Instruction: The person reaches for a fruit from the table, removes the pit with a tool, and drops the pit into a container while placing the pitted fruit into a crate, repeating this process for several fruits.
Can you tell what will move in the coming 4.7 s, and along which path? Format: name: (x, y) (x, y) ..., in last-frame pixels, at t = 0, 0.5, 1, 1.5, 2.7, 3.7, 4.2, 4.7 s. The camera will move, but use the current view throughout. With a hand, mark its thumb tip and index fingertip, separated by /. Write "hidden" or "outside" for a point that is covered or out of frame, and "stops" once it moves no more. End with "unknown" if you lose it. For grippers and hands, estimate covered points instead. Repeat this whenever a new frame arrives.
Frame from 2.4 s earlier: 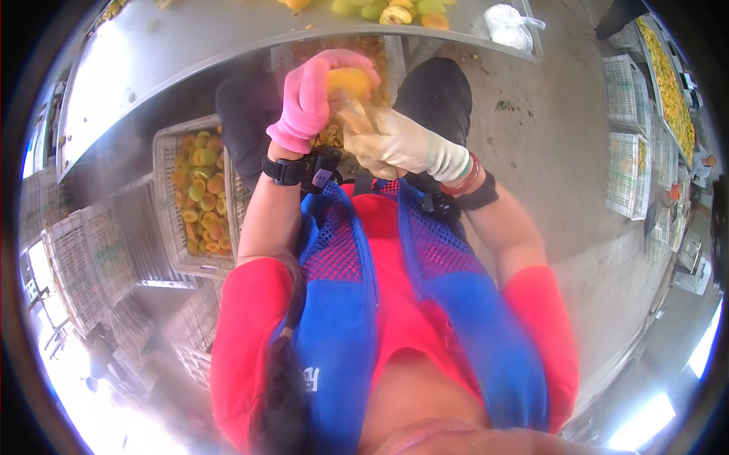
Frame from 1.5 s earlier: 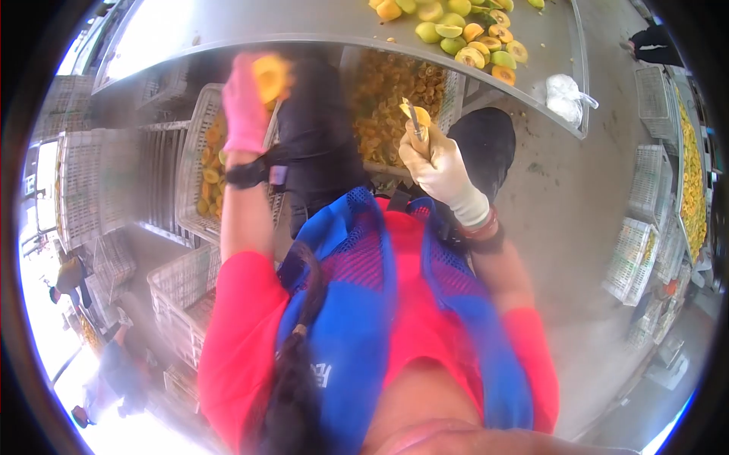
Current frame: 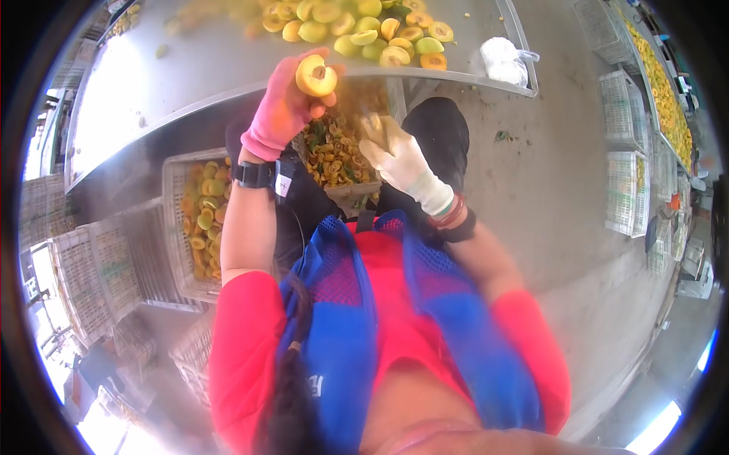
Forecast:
pitting knife: (375, 129) (369, 136) (367, 140) (361, 148) (354, 149) (381, 151) (366, 135) (354, 126)
peach half: (316, 76) (353, 119) (364, 114) (357, 119) hidden hidden hidden hidden
peach half: hidden hidden hidden hidden hidden (310, 27) (293, 81) (337, 107)
left hand: (292, 59)/(328, 54) (338, 100)/(363, 94) (334, 87)/(374, 100) (319, 88)/(371, 108) (300, 33)/(278, 13) (313, 31)/(296, 14) (257, 64)/(290, 50) (332, 98)/(335, 77)
right hand: (364, 143)/(368, 134) (361, 153)/(370, 140) (355, 156)/(355, 141) (354, 167)/(347, 153) (355, 169)/(354, 163) (375, 180)/(371, 165) (362, 155)/(367, 144) (356, 144)/(365, 132)

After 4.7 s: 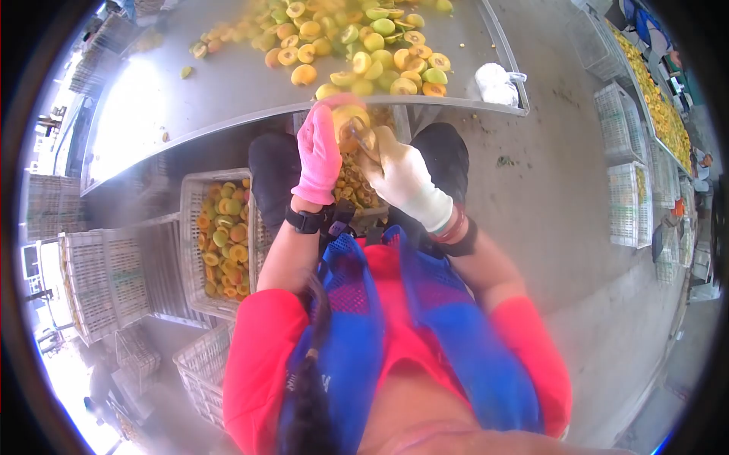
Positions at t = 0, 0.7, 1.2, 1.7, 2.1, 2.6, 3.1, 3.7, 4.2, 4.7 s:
pitting knife: (363, 140) (361, 153) (364, 162) (362, 173) (353, 177) (364, 180) (367, 161) (374, 153) (381, 154) (392, 139)
peach half: (350, 122) (357, 131) (359, 134) (362, 148) (356, 148) hidden hidden hidden hidden hidden
peach half: (343, 78) (343, 78) (343, 78) (343, 78) (343, 78) (343, 78) (343, 78) (347, 77) (349, 78) (333, 61)
left hand: (345, 113)/(348, 97) (325, 106)/(365, 117) (331, 112)/(362, 120) (345, 122)/(370, 136) (335, 115)/(365, 133) (187, 188)/(181, 199) (320, 87)/(306, 71) (355, 88)/(341, 75) (354, 88)/(343, 77) (347, 78)/(320, 43)
right hand: (365, 155)/(372, 145) (360, 174)/(363, 155) (348, 179)/(340, 163) (352, 193)/(347, 189) (342, 198)/(332, 194) (368, 197)/(367, 172) (362, 179)/(361, 146) (371, 170)/(371, 139) (380, 168)/(378, 139) (383, 148)/(391, 125)

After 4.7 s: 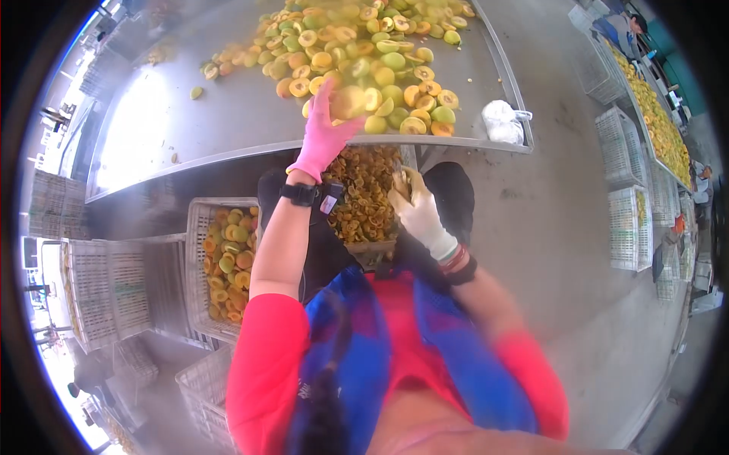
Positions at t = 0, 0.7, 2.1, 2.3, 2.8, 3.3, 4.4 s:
pitting knife: (402, 182) (412, 169) (386, 194) (381, 198) (378, 205) (372, 210) (377, 197)
peach half: (347, 102) (374, 164) (379, 172) (383, 176) (378, 183) (378, 183) hidden
left hand: (361, 119)/(334, 82) (370, 159)/(365, 142) (380, 163)/(387, 160) (365, 156)/(384, 160) (363, 162)/(382, 164) (367, 161)/(386, 170) (302, 147)/(298, 130)
right hand: (394, 192)/(402, 168) (395, 187)/(405, 171) (376, 204)/(375, 195) (377, 214)/(372, 210) (369, 216)/(364, 208) (366, 228)/(369, 229) (381, 204)/(379, 196)

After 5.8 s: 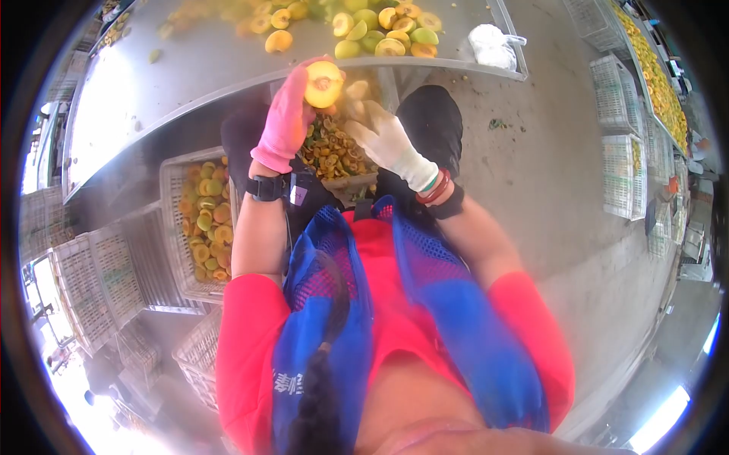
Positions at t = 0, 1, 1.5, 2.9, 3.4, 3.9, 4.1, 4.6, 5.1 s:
pitting knife: (354, 108) (356, 126) (358, 122) (353, 139) (351, 132) (349, 133) (347, 134) (354, 132) (356, 107)
peach half: (322, 84) (340, 110) (348, 103) (355, 110) (256, 118) hidden hidden hidden hidden
peach half: (279, 41) (279, 41) (279, 41) (279, 41) (279, 41) (279, 41) (279, 41) (281, 46) (310, 72)
left hand: (302, 71)/(329, 61) (329, 80)/(345, 105) (331, 87)/(351, 89) (337, 82)/(364, 94) (223, 100)/(260, 94) (178, 178)/(172, 183) (228, 91)/(217, 83) (288, 46)/(274, 32) (291, 49)/(325, 51)
right hand: (348, 130)/(357, 120) (362, 144)/(347, 117) (355, 135)/(361, 127) (348, 165)/(349, 161) (347, 155)/(349, 157) (345, 150)/(352, 144) (345, 151)/(351, 141) (353, 146)/(361, 139) (349, 125)/(359, 114)

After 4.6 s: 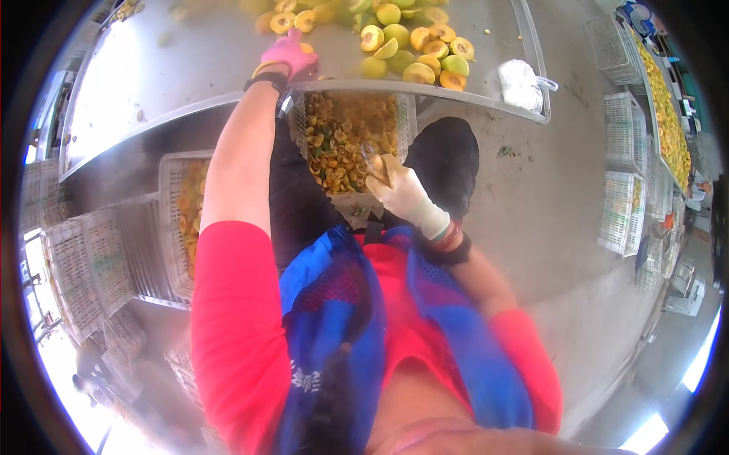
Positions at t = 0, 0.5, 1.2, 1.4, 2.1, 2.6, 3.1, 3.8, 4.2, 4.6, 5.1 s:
pitting knife: (375, 164) (385, 147) (381, 169) (375, 164) (360, 187) (375, 161) (383, 156) (380, 150) (388, 150) (387, 161) (385, 168)
peach half: (303, 51) (342, 104) (373, 140) (375, 140) (351, 143) hidden hidden hidden hidden hidden hidden
peach half: (374, 68) (374, 68) (374, 68) (374, 68) (374, 68) (374, 68) (379, 64) (345, 101) (379, 132) (377, 137) (374, 139)
left hand: (310, 53)/(296, 34) (324, 75)/(359, 79) (357, 113)/(385, 120) (347, 110)/(389, 121) (306, 100)/(368, 113) (188, 137)/(172, 138) (388, 71)/(363, 57) (316, 75)/(361, 80) (361, 110)/(385, 104) (362, 128)/(380, 108) (373, 132)/(382, 113)
right hand: (372, 179)/(380, 172) (375, 165)/(387, 155) (375, 188)/(373, 174) (366, 179)/(367, 164) (357, 218)/(350, 212) (370, 175)/(381, 169) (378, 170)/(387, 168) (368, 167)/(372, 156) (373, 168)/(375, 153) (374, 186)/(374, 187) (374, 186)/(370, 182)

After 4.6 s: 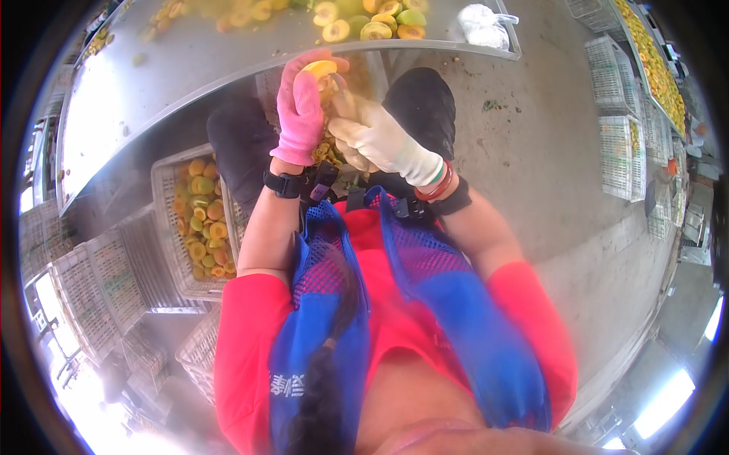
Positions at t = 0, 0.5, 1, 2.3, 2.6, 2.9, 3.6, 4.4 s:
pitting knife: (342, 102) (340, 109) (340, 112) (336, 110) (349, 111) (369, 105) (365, 88) (357, 108)
peach half: (335, 31) (335, 31) (335, 31) (335, 31) (335, 31) (343, 26) (358, 64) (348, 85)
left hand: (305, 71)/(325, 56) (319, 74)/(329, 60) (322, 81)/(338, 68) (178, 115)/(158, 125) (306, 36)/(291, 33) (351, 32)/(327, 31) (340, 52)/(365, 46) (303, 47)/(366, 74)
right hand: (333, 128)/(335, 131) (332, 127)/(329, 125) (335, 136)/(341, 139) (334, 121)/(344, 110) (344, 116)/(355, 113) (359, 114)/(371, 109) (353, 104)/(367, 97) (345, 126)/(349, 119)

